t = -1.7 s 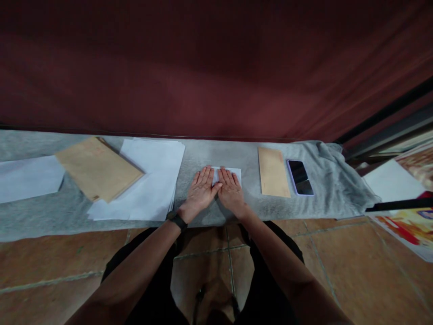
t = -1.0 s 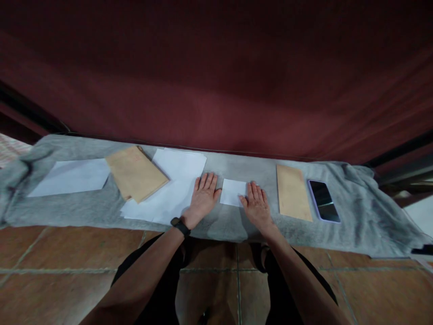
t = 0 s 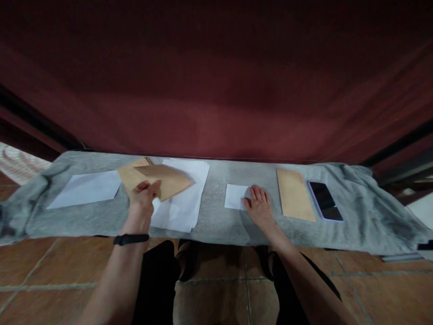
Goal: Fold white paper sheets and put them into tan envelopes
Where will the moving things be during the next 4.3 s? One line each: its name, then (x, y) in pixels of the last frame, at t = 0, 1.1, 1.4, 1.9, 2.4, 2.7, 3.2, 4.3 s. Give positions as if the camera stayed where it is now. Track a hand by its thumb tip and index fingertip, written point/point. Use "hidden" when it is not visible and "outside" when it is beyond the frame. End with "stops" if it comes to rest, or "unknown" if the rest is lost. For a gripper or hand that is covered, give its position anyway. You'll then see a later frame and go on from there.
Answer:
tan envelope: (163, 180) (221, 178) (220, 177) (227, 174) (216, 196) (220, 199) (219, 199) (225, 200)
left hand: (161, 180)/(152, 183) (227, 196)/(221, 191) (228, 196)/(224, 191) (236, 201)/(231, 210) (237, 221)/(241, 190) (237, 224)/(242, 190) (237, 221)/(243, 188) (235, 217)/(241, 186)
right hand: (246, 199)/(250, 189) (244, 194)/(240, 190) (242, 197)/(240, 190) (245, 192)/(242, 188) (244, 205)/(238, 199) (248, 207)/(241, 202) (244, 201)/(240, 198) (249, 201)/(245, 196)

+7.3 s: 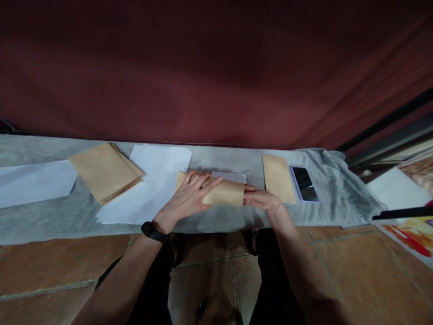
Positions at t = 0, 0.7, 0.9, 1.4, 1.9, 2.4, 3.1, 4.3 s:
folded white paper: (230, 178) (230, 178) (230, 178) (232, 186) (232, 183) (242, 170) (239, 180) (241, 176)
tan envelope: (212, 190) (189, 176) (185, 180) (186, 183) (186, 182) (186, 182) (186, 182) (207, 182)
left hand: (211, 203)/(220, 178) (195, 190)/(192, 160) (188, 195)/(186, 164) (188, 199)/(188, 167) (188, 199)/(189, 167) (188, 198)/(189, 167) (189, 198)/(189, 167) (209, 199)/(212, 167)

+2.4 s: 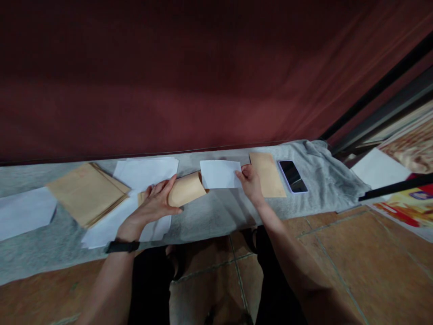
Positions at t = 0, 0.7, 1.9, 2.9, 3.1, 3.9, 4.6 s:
folded white paper: (221, 174) (222, 184) (226, 179) hidden hidden hidden hidden
tan envelope: (175, 192) (175, 192) (196, 189) (214, 162) (209, 167) (215, 186) (215, 188)
left hand: (179, 208)/(176, 176) (181, 208)/(177, 176) (200, 205)/(199, 174) (196, 181)/(182, 167) (208, 186)/(207, 181) (211, 205)/(205, 198) (203, 186)/(205, 183)
right hand: (237, 172)/(241, 173) (235, 183)/(235, 186) (222, 185)/(223, 182) (230, 180)/(228, 176) (222, 188)/(220, 181) (213, 192)/(210, 180) (212, 186)/(213, 172)

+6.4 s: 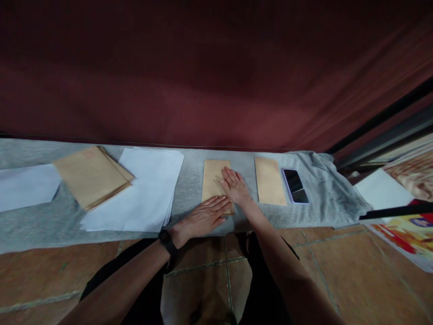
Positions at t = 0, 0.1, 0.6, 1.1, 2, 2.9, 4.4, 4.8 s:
tan envelope: (218, 187) (218, 187) (217, 186) (217, 186) (218, 186) (219, 187) (218, 175) (216, 187)
left hand: (225, 220)/(232, 206) (224, 219)/(232, 207) (220, 217)/(232, 212) (215, 193)/(218, 190) (222, 199)/(228, 188) (212, 207)/(215, 192) (223, 201)/(221, 190) (210, 208)/(209, 196)
right hand: (222, 183)/(222, 171) (222, 182)/(222, 170) (221, 194)/(218, 181) (219, 206)/(215, 192) (225, 217)/(220, 211) (212, 225)/(214, 204) (231, 190)/(222, 184) (229, 193)/(224, 184)

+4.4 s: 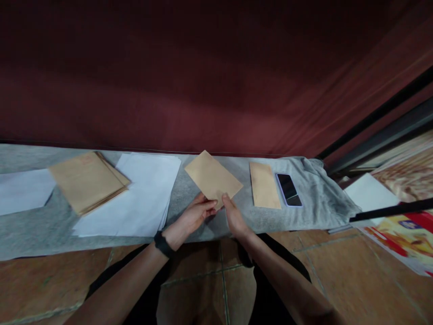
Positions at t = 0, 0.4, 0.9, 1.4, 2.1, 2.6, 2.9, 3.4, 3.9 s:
tan envelope: (214, 179) (212, 190) stops
left hand: (219, 204)/(217, 194) (206, 211)/(205, 200) (208, 210)/(199, 202) (206, 207)/(199, 201) (201, 193)/(199, 196) (223, 193)/(224, 181) (224, 189)/(225, 176) (225, 197)/(227, 186) (227, 219)/(230, 203)
right hand: (227, 193)/(218, 188) (225, 196)/(220, 188) (219, 184)/(222, 173) (216, 195)/(218, 181) (213, 226)/(207, 208) (214, 234)/(204, 230) (212, 236)/(203, 233) (215, 232)/(208, 233) (235, 195)/(230, 196)

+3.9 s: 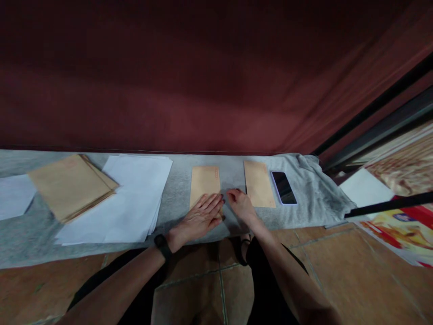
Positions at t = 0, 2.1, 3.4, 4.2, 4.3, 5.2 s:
tan envelope: (206, 190) hidden (259, 182) stops
white paper sheet: (127, 199) (127, 199) (127, 199) (128, 198) (126, 199) (198, 191)
left hand: (220, 221)/(224, 204) (212, 204)/(217, 197) (207, 206)/(211, 204) (157, 197)/(156, 196) (155, 195)/(157, 195) (198, 215)/(207, 207)

